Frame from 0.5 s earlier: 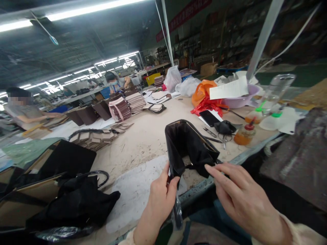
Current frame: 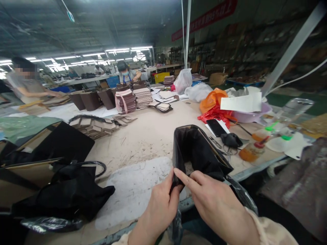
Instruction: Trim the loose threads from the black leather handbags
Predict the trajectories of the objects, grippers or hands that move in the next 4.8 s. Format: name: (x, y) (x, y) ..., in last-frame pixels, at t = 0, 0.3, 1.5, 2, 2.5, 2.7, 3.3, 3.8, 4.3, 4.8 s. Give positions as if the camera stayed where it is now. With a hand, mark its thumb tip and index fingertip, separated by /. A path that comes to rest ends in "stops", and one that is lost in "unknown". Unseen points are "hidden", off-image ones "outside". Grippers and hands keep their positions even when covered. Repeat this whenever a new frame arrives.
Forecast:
black leather handbag: (198, 157) (195, 152) (198, 159) (199, 162) (192, 176) (204, 177) (200, 174) stops
left hand: (177, 187)/(179, 176) (178, 189)/(176, 168) (179, 183)/(175, 165) (194, 192)/(173, 168) outside/(241, 235) (202, 159)/(204, 151) (199, 154)/(199, 151) (198, 149)/(194, 152) stops
right hand: (196, 188)/(176, 170) (193, 174)/(176, 156) (207, 195)/(195, 177) (233, 167)/(224, 160) (224, 163)/(216, 160) (230, 168)/(216, 159) (216, 161)/(213, 147) (211, 156)/(208, 150) (210, 154)/(210, 153) (212, 152)/(210, 149)

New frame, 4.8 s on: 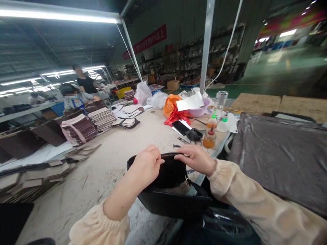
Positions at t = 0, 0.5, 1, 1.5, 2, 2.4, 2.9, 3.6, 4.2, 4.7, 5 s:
right hand: (175, 158)/(174, 156) (186, 162)/(177, 156) (182, 160)/(173, 158) (182, 156)/(178, 153) (182, 156)/(174, 157) (180, 157)/(175, 159) (178, 156)/(176, 159) (170, 166)/(168, 154) (170, 159)/(175, 160) (170, 154)/(179, 160) (169, 163)/(170, 154)

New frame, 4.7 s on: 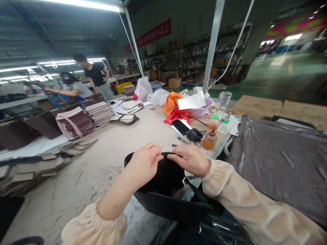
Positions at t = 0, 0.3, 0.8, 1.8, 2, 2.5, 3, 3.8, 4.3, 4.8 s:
black leather handbag: (168, 190) (167, 189) (166, 186) (167, 191) (166, 193) (167, 194) (166, 195) (162, 190) (163, 191) (162, 194)
left hand: (160, 155)/(159, 161) (158, 155)/(158, 160) (158, 153)/(157, 158) (159, 158)/(156, 164) (159, 160)/(156, 165) (159, 160)/(156, 165) (155, 164)/(150, 170) (152, 157)/(148, 163) stops
right hand: (169, 155)/(178, 162) (168, 165)/(169, 155) (167, 157)/(170, 158) (170, 162)/(170, 163) (170, 162)/(171, 164) (170, 161)/(172, 166) (171, 161)/(172, 165) (171, 158)/(174, 162) (170, 159)/(171, 161) (163, 160)/(167, 164)

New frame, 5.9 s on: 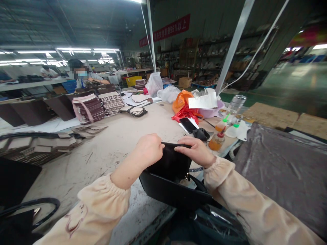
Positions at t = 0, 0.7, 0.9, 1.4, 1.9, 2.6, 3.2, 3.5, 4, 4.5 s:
black leather handbag: (171, 178) (172, 175) (173, 175) (172, 174) (176, 174) (179, 164) (176, 166) (177, 166) (177, 165) (178, 162)
left hand: (163, 144)/(159, 148) (170, 154)/(164, 160) (175, 158)/(169, 164) (179, 156)/(170, 151) (178, 151)/(171, 153) (181, 147)/(174, 152) (174, 146)/(167, 152) (174, 147)/(167, 153) (171, 143)/(168, 148) (171, 141)/(168, 144)
right hand: (175, 149)/(177, 150) (178, 149)/(177, 145) (178, 149)/(178, 147) (178, 147)/(179, 146) (186, 147)/(177, 136) (186, 145)/(183, 139) (186, 144)/(183, 140) (186, 144)/(183, 142) (183, 142)/(175, 136) (183, 143)/(178, 142)

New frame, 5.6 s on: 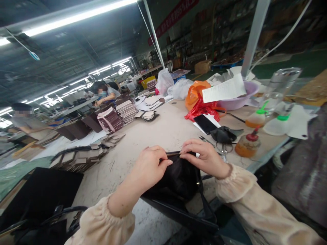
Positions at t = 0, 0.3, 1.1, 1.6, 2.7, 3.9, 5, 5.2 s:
black leather handbag: (179, 192) (172, 189) (172, 187) (172, 189) (165, 206) (161, 210) stops
left hand: (170, 161)/(166, 165) (161, 157)/(157, 163) (160, 153)/(158, 159) (160, 152)/(157, 159) (157, 164)/(153, 171) (153, 184)/(146, 175) (144, 165)/(140, 173) (144, 165)/(141, 173)
right hand: (183, 156)/(182, 156) (182, 151)/(184, 152) (182, 151)/(178, 140) (182, 151)/(178, 143) (172, 167)/(177, 171) (160, 166)/(169, 170) stops

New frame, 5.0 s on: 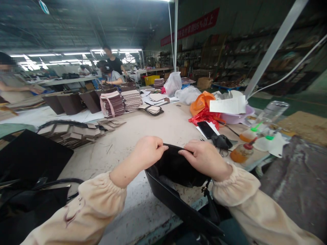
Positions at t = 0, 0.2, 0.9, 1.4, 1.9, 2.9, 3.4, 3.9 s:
black leather handbag: (180, 186) (180, 186) (180, 187) (177, 186) (188, 195) (195, 191) (193, 189) (195, 188)
left hand: (167, 146)/(160, 153) (167, 146)/(161, 153) (167, 147)/(160, 153) (169, 159)/(159, 157) (176, 154)/(170, 157) (180, 145)/(173, 150) (177, 145)/(172, 150) (168, 159)/(170, 136)
right hand: (181, 151)/(187, 156) (182, 151)/(187, 156) (175, 153)/(185, 157) (174, 150)/(178, 154) (187, 158)/(194, 166) (186, 153)/(199, 162) (180, 148)/(187, 156) (184, 145)/(190, 153)

